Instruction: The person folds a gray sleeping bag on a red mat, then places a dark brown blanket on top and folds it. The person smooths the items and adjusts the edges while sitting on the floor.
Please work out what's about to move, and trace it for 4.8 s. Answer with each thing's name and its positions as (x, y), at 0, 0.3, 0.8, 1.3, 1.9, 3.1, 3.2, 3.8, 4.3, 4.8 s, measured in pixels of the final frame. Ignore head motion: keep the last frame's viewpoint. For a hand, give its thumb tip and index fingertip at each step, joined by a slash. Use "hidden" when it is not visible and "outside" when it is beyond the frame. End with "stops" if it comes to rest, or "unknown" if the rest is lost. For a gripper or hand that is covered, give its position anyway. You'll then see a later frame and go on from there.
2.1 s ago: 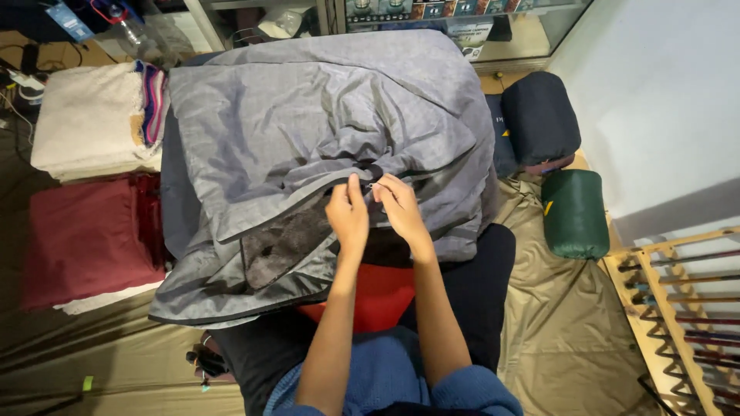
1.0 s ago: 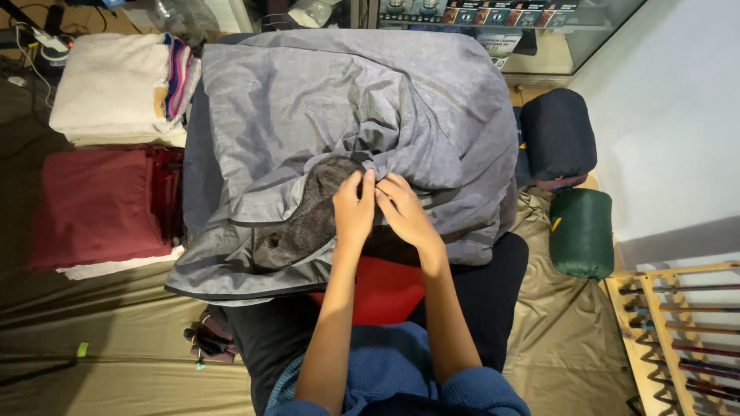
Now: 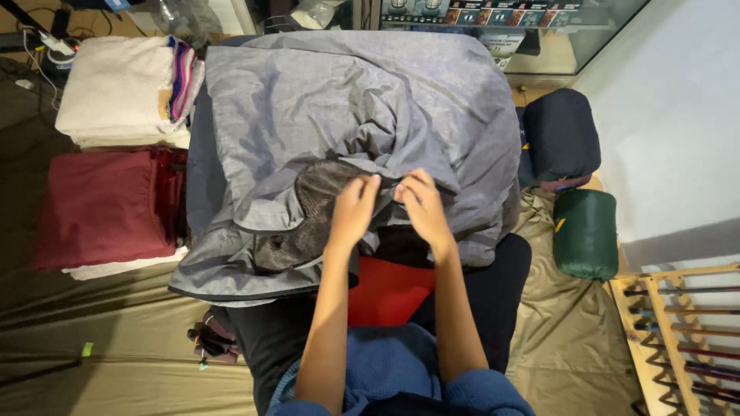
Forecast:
gray sleeping bag with dark brown fleece lining: (356, 162) (356, 162) (354, 159) (353, 160) (357, 161) (361, 160) (360, 160) (356, 160) (353, 154) (340, 154)
left hand: (381, 176)/(381, 185) (371, 175)/(374, 178) (323, 178)/(325, 173) (360, 181)/(351, 199) (387, 180)/(386, 173) (324, 176)/(335, 191) (325, 175)/(333, 188) (373, 219)/(369, 190) (276, 183)/(282, 176) (145, 228)/(116, 217)
right hand: (401, 184)/(399, 198) (381, 194)/(383, 201) (403, 183)/(407, 199) (420, 176)/(415, 189) (404, 180)/(396, 195) (420, 181)/(424, 201) (421, 182)/(423, 200) (408, 196)/(400, 207) (414, 206)/(414, 207) (405, 211)/(407, 212)

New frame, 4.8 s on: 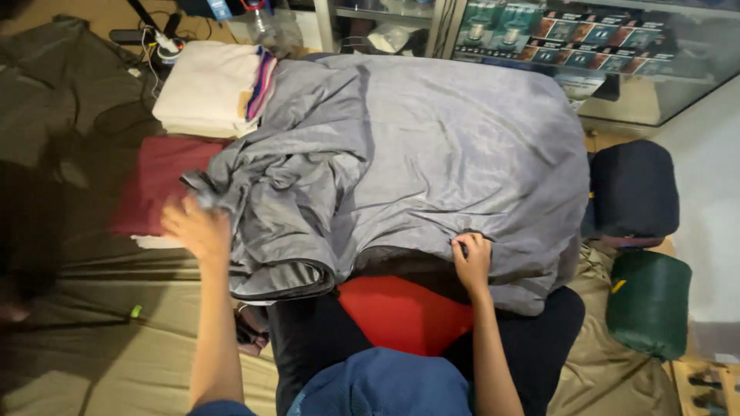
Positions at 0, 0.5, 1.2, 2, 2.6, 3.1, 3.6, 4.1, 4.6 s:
gray sleeping bag with dark brown fleece lining: (399, 176) (398, 179) (405, 179) (414, 175) (424, 183) (414, 191) (426, 189) (424, 190) (431, 171)
left hand: (213, 214)/(193, 201) (277, 230)/(278, 208) (255, 253)/(250, 271) (275, 238)/(280, 229) (238, 241)/(235, 237) (318, 236)/(301, 223) (396, 253)/(408, 232) (230, 280)/(228, 257) (216, 95)/(217, 53)
right hand: (453, 241)/(454, 243) (454, 243)/(455, 245) (520, 261)/(540, 260) (531, 276)/(543, 267) (616, 296)/(635, 288) (590, 268)/(581, 272) (688, 208)/(667, 213) (629, 278)/(620, 275) outside

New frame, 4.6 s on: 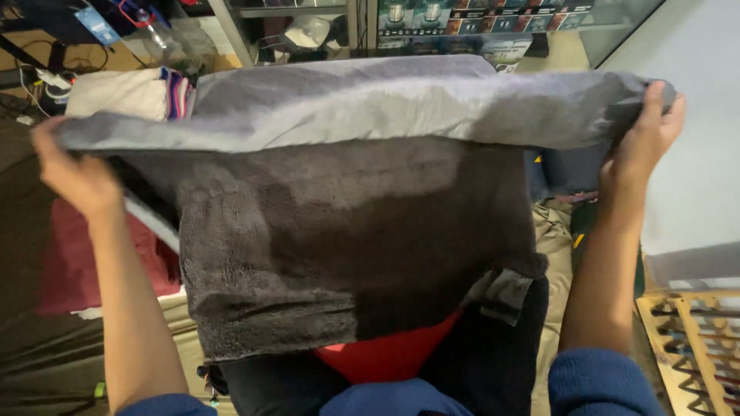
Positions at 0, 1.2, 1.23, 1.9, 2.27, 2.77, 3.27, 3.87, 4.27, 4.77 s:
gray sleeping bag with dark brown fleece lining: (358, 202) (351, 149) (351, 150) (347, 201) (349, 202) (355, 186) (355, 76) (348, 178) (352, 182) (353, 191)
left hand: (85, 168)/(67, 120) (197, 32)/outside (208, 51)/(170, 16) (199, 255)/(175, 252) (187, 309)/(190, 322) (164, 270)/(161, 262) outside (158, 303)/(144, 298) (189, 303)/(172, 310) (341, 250)/(336, 235)
right hand: (663, 86)/(682, 96) (479, 41)/(508, 11) (473, 61)/(497, 31) (502, 238)/(527, 226) (509, 292)/(531, 295) (549, 227)/(548, 225) (736, 65)/outside (558, 234)/(550, 240) (552, 262)/(565, 262) (367, 250)/(370, 233)

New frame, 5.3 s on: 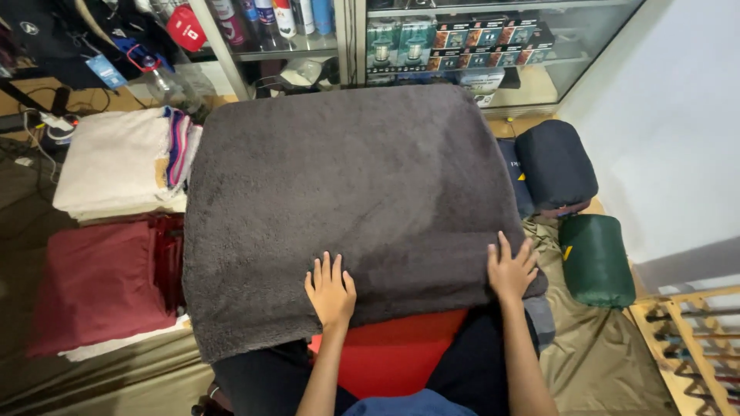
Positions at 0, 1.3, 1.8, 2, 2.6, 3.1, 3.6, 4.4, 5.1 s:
gray sleeping bag with dark brown fleece lining: (353, 214) (339, 216) (344, 215) (346, 216) (353, 241) (356, 231) (356, 231) (341, 232) (351, 235)
left hand: (345, 271)/(339, 256) (287, 273)/(272, 262) (205, 289)/(185, 307) (198, 309)/(189, 316) (212, 353)/(214, 351) (331, 281)/(330, 266) (272, 269)/(259, 255) (191, 280)/(178, 297) (154, 363)/(165, 382)
right hand: (489, 247)/(497, 234) (514, 242)/(524, 243) (516, 249)/(525, 252) (516, 250)/(525, 252) (551, 301)/(551, 302) (423, 260)/(427, 246) (458, 241)/(473, 225) (518, 231)/(525, 238) (587, 295)/(587, 306)

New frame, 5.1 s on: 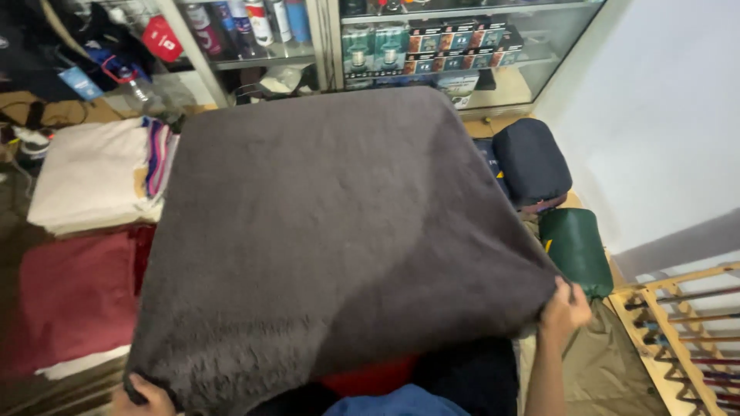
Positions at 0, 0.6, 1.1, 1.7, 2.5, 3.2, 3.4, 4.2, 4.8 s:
left hand: (131, 372)/(143, 391) (318, 284)/(315, 268) (228, 284)/(210, 275) (269, 267)/(267, 254) (158, 283)/(154, 286) (141, 309)/(130, 309) (130, 350)/(122, 355) (326, 266)/(323, 249) (326, 268)/(322, 253)
right hand: (560, 281)/(562, 292) (361, 273)/(361, 254) (455, 238)/(462, 223) (417, 224)/(423, 204) (486, 214)/(493, 222) (528, 229)/(527, 237) (563, 260)/(558, 272) (368, 245)/(365, 225) (461, 231)/(467, 216)

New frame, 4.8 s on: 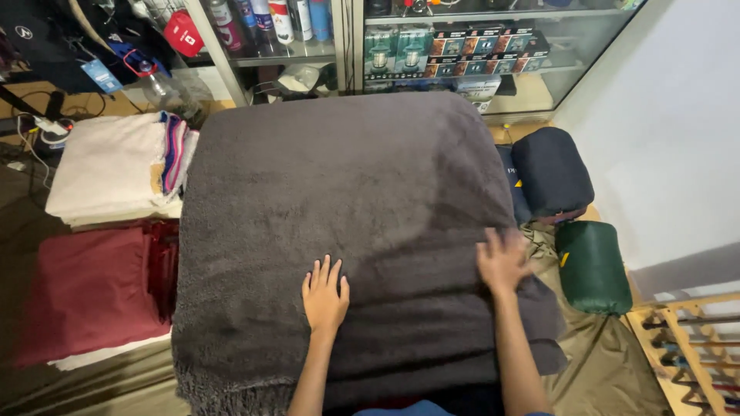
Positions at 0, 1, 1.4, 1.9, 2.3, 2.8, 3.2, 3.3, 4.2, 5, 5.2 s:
gray sleeping bag with dark brown fleece lining: (353, 248) (353, 248) (349, 233) (349, 235) (346, 242) (367, 252) stops
left hand: (344, 278)/(339, 262) (255, 268)/(233, 257) (196, 259)/(178, 269) (186, 261)/(177, 265) (181, 265)/(173, 269) (141, 314)/(145, 316) (178, 369)/(183, 364) (183, 370)/(188, 370) (323, 288)/(316, 275) (325, 293)/(329, 277) (301, 284)/(294, 271)
right hand: (482, 244)/(488, 229) (483, 216)/(502, 207) (506, 218)/(505, 222) (510, 220)/(517, 226) (512, 242)/(516, 240) (596, 239)/(599, 241) (585, 316)/(574, 314) (576, 325)/(571, 319) (399, 272)/(402, 255) (371, 265)/(371, 241) (426, 243)/(432, 221)

